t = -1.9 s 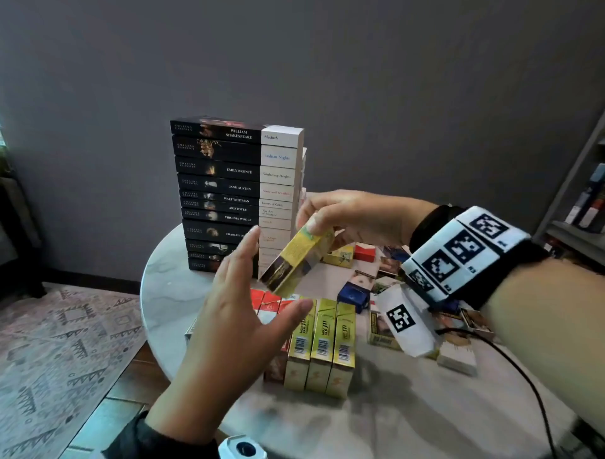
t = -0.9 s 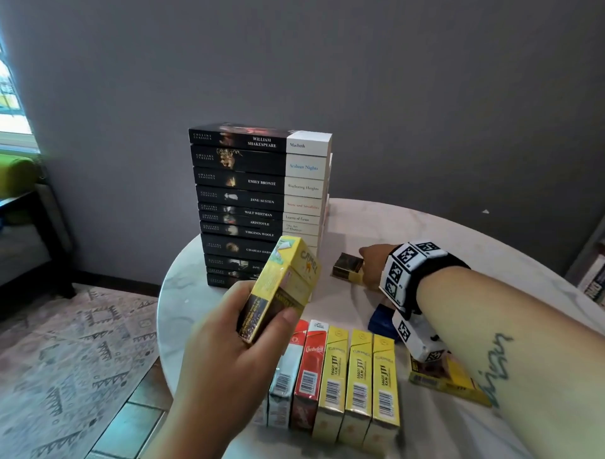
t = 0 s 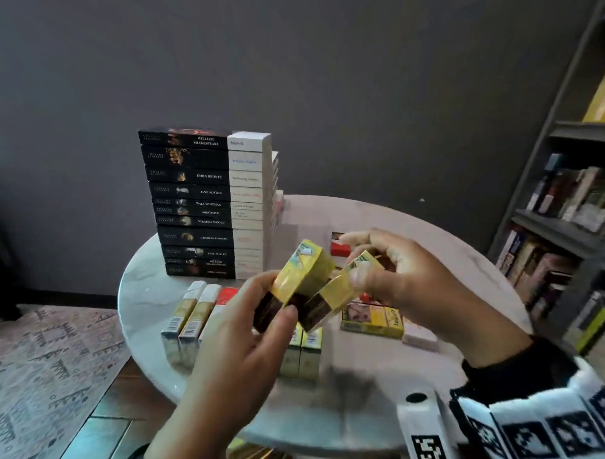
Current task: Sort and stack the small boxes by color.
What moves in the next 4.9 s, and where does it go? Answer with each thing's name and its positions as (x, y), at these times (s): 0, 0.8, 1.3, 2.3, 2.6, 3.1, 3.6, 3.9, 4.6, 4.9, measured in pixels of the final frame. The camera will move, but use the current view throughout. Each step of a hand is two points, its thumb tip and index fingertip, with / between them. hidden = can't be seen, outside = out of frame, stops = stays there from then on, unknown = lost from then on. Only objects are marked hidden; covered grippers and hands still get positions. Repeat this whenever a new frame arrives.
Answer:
yellow Camel cigarette pack: (295, 282) (372, 314) (349, 342) (341, 325) stops
yellow Camel cigarette pack: (338, 292) (361, 327) (369, 339) (361, 328) stops
yellow Camel cigarette pack: hidden (382, 266) (382, 266) (382, 266) (382, 266) (366, 260) (369, 243) (381, 204) (404, 354) (444, 358)
white and gold cigarette pack: (180, 322) (180, 322) (180, 322) (202, 294) (200, 307) stops
white and gold cigarette pack: (197, 324) (197, 324) (197, 324) (211, 314) (217, 307) stops
white pack with red top: (221, 303) (221, 303) (221, 303) (228, 320) (234, 317) stops
left hand: (309, 309)/(308, 292) (337, 361)/(320, 297) (249, 334)/(206, 295) (240, 347)/(218, 291) (243, 330)/(202, 272) (218, 308)/(208, 288) (218, 313)/(202, 286) (213, 313)/(196, 284) (400, 379)/(383, 335) (442, 410)/(437, 360)
right hand: (356, 281)/(332, 239) (367, 343)/(358, 293) (329, 351)/(367, 295) (360, 284)/(375, 235) (391, 244)/(400, 227) (376, 269)/(383, 267) (374, 253)/(382, 246) (383, 228)/(394, 181) (387, 384)/(419, 316) (404, 400)/(417, 308)

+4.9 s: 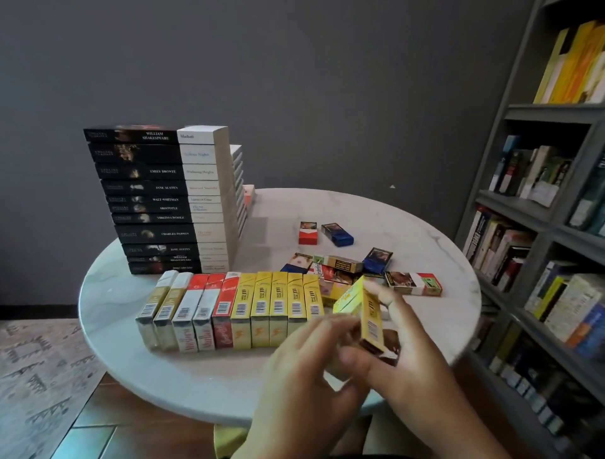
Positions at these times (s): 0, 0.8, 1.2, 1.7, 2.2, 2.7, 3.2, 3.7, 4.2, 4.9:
yellow Camel cigarette pack: (296, 305) (296, 305) (309, 308) (266, 305) (263, 299) (263, 299) (285, 288) (270, 281) stops
yellow Camel cigarette pack: (314, 301) (314, 301) (327, 305) (282, 307) (281, 300) (281, 300) (303, 292) (289, 289) stops
yellow Camel cigarette pack: (361, 317) (340, 319) hidden hidden hidden hidden hidden hidden hidden hidden
yellow cigarette pack: (242, 310) (242, 310) (238, 308) (198, 299) (207, 287) stops
yellow cigarette pack: (260, 309) (260, 309) (256, 307) (215, 299) (223, 284) stops
yellow cigarette pack: (278, 309) (278, 309) (274, 307) (234, 301) (239, 281) stops
white and gold cigarette pack: (152, 309) (152, 309) (163, 277) (131, 273) (129, 268) (123, 291) (135, 270) (125, 284) stops
white and gold cigarette pack: (169, 310) (169, 310) (179, 280) (147, 275) (143, 272) (153, 281) (153, 272) (138, 292) stops
white pack with red top: (188, 312) (188, 312) (187, 301) (155, 288) (158, 271) (171, 272) (169, 292) (155, 293) stops
white pack with red top: (206, 311) (206, 311) (204, 303) (169, 294) (168, 287) (189, 275) (188, 293) (174, 290) stops
red Chesterfield pack: (224, 309) (224, 309) (221, 304) (185, 293) (183, 291) (208, 283) (205, 289) (191, 285) stops
left hand: (374, 368)/(370, 324) (258, 323)/(219, 269) (224, 335)/(188, 281) (195, 326)/(161, 279) (208, 324)/(171, 269) (237, 314)/(208, 271) (192, 325)/(164, 274) (182, 317)/(152, 255) (216, 332)/(189, 279) (300, 345)/(283, 294)
right hand: (331, 359)/(353, 280) (311, 340)/(333, 276) (311, 335)/(317, 273) (271, 334)/(279, 277) (309, 299)/(303, 249) (334, 286)/(324, 253) (304, 322)/(293, 301) (309, 298)/(299, 281) (346, 299)/(311, 271) (303, 244)/(313, 230)

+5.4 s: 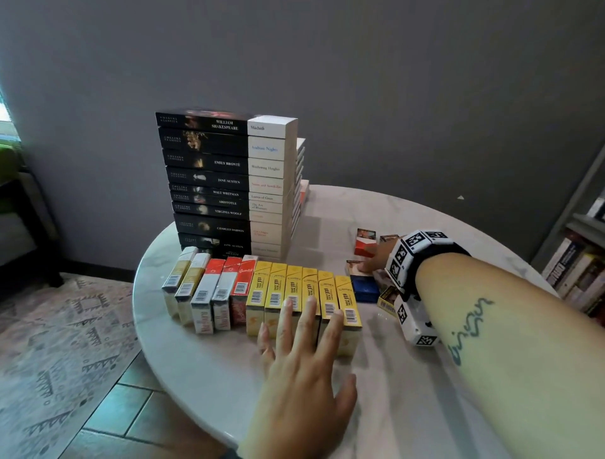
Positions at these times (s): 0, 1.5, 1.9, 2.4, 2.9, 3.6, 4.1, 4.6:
blue cigarette pack: (363, 282) (375, 323) (385, 356) (399, 441) (383, 411) (359, 370) (360, 382) (359, 382)
blue cigarette pack: (461, 285) (461, 285) (461, 285) (461, 285) (461, 285) (453, 292) (461, 250) (392, 341)
left hand: (352, 384)/(335, 319) (349, 368)/(335, 295) (354, 383)/(339, 300) (377, 408)/(372, 347) (369, 430)/(391, 391) (375, 379)/(356, 380) (352, 391)/(359, 361) (360, 393)/(346, 328)
right hand: (359, 267)/(367, 252) (372, 321)/(374, 286) (389, 404)/(369, 351) outside/(361, 402) (390, 445)/(363, 381) (429, 281)/(437, 285) (456, 262)/(439, 242) (422, 332)/(386, 329)

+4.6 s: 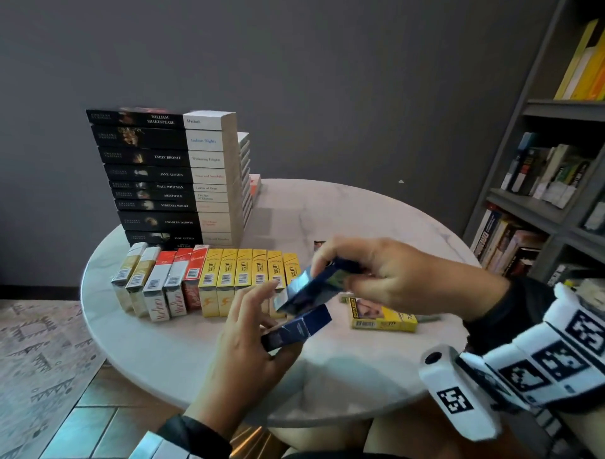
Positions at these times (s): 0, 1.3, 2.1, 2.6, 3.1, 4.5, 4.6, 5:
blue cigarette pack: (297, 328) (299, 323) (303, 339) (309, 347) (307, 340) (307, 338) (306, 341) (305, 349)
blue cigarette pack: (317, 287) (297, 298) (297, 319) (305, 326) (304, 320) (301, 318) (302, 321) (302, 329)
blue cigarette pack: hidden (346, 245) (286, 299) (314, 302) (312, 295) (309, 294) (310, 297) (305, 312)
red and white Marlboro pack: (323, 256) (323, 256) (323, 256) (323, 256) (323, 256) (343, 251) (352, 259) (344, 277)
left hand: (301, 341)/(285, 287) (315, 347)/(297, 321) (320, 343)/(289, 304) (321, 360)/(303, 302) (323, 358)/(305, 303) (320, 365)/(303, 304) (318, 369)/(303, 305) (332, 372)/(311, 300)
right hand: (344, 280)/(311, 278) (342, 269)/(345, 269) (326, 302)/(286, 302) (381, 282)/(319, 253) (360, 243)/(359, 211) (340, 242)/(334, 221) (349, 256)/(344, 223) (345, 271)/(350, 266)

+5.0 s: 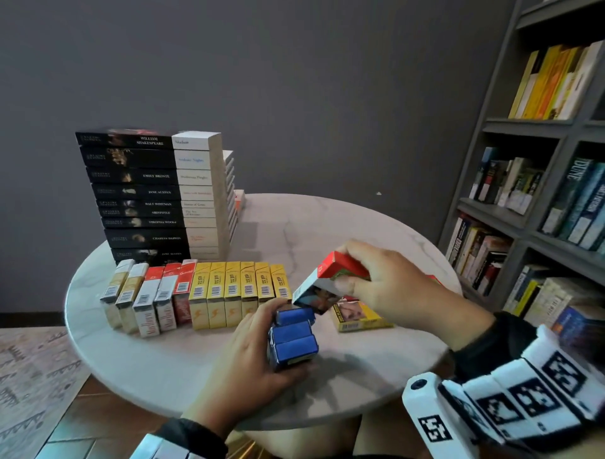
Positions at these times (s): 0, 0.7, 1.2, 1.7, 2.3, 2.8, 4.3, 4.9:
red and white Marlboro pack: (328, 282) (300, 301) (298, 298) (296, 297) (296, 299) (304, 296) (283, 305) (283, 305)
red and white pack with green stamp: (413, 281) (413, 281) (413, 281) (422, 279) (417, 246) (335, 253) (284, 279) (277, 279)
red and white Chesterfield pack with green stamp: (348, 292) (348, 292) (348, 292) (348, 292) (348, 292) hidden (336, 294) (329, 294)
left hand: (321, 373)/(299, 306) (314, 374)/(296, 310) (314, 373)/(295, 308) (315, 371)/(302, 312) (306, 375)/(300, 315) (315, 375)/(301, 301) (312, 380)/(281, 279) (313, 378)/(280, 280)
right hand: (329, 277)/(333, 272) (314, 275)/(298, 259) (418, 285)/(398, 272) (419, 291)/(419, 271) (397, 273)/(401, 261) (314, 260)/(326, 264) (353, 279)/(325, 273) (340, 294)/(317, 281)

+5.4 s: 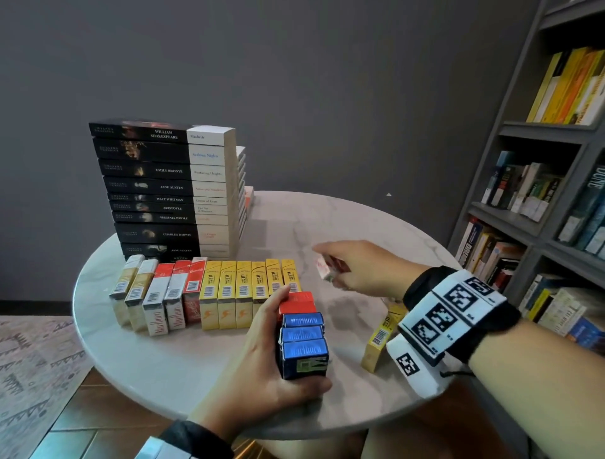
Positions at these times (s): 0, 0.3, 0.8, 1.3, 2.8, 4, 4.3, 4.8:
blue cigarette pack: (304, 357) (305, 357) (304, 356) (303, 358) (261, 340) (264, 323) (258, 327) (252, 324)
blue cigarette pack: (302, 334) (303, 334) (302, 334) (302, 335) (286, 333) (280, 323) (273, 329) (269, 326)
blue cigarette pack: (302, 320) (302, 320) (302, 320) (304, 321) (305, 330) (296, 324) (289, 331) (285, 328)
red and white Marlboro pack: (298, 308) (298, 308) (299, 308) (302, 309) (318, 329) (311, 338) (305, 348) (305, 344)
red and white pack with green stamp: (299, 297) (298, 297) (300, 298) (305, 299) (331, 325) (339, 339) (334, 344) (329, 331)
red and white Chesterfield pack with green stamp: (329, 267) (381, 226) (364, 314) (348, 303) (343, 316) (365, 325) (364, 326) (363, 321)
left hand: (329, 392)/(294, 283) (329, 392)/(293, 282) (331, 393)/(294, 284) (326, 395)/(288, 278) (292, 372)/(282, 306) (315, 363)/(275, 282) (311, 392)/(288, 296) (301, 377)/(284, 306)
right hand: (332, 277)/(310, 248) (377, 231)/(375, 177) (370, 310)/(362, 263) (347, 299)/(347, 260) (334, 350)/(326, 309) (329, 354)/(326, 315) (337, 356)/(324, 315) (328, 342)/(334, 306)

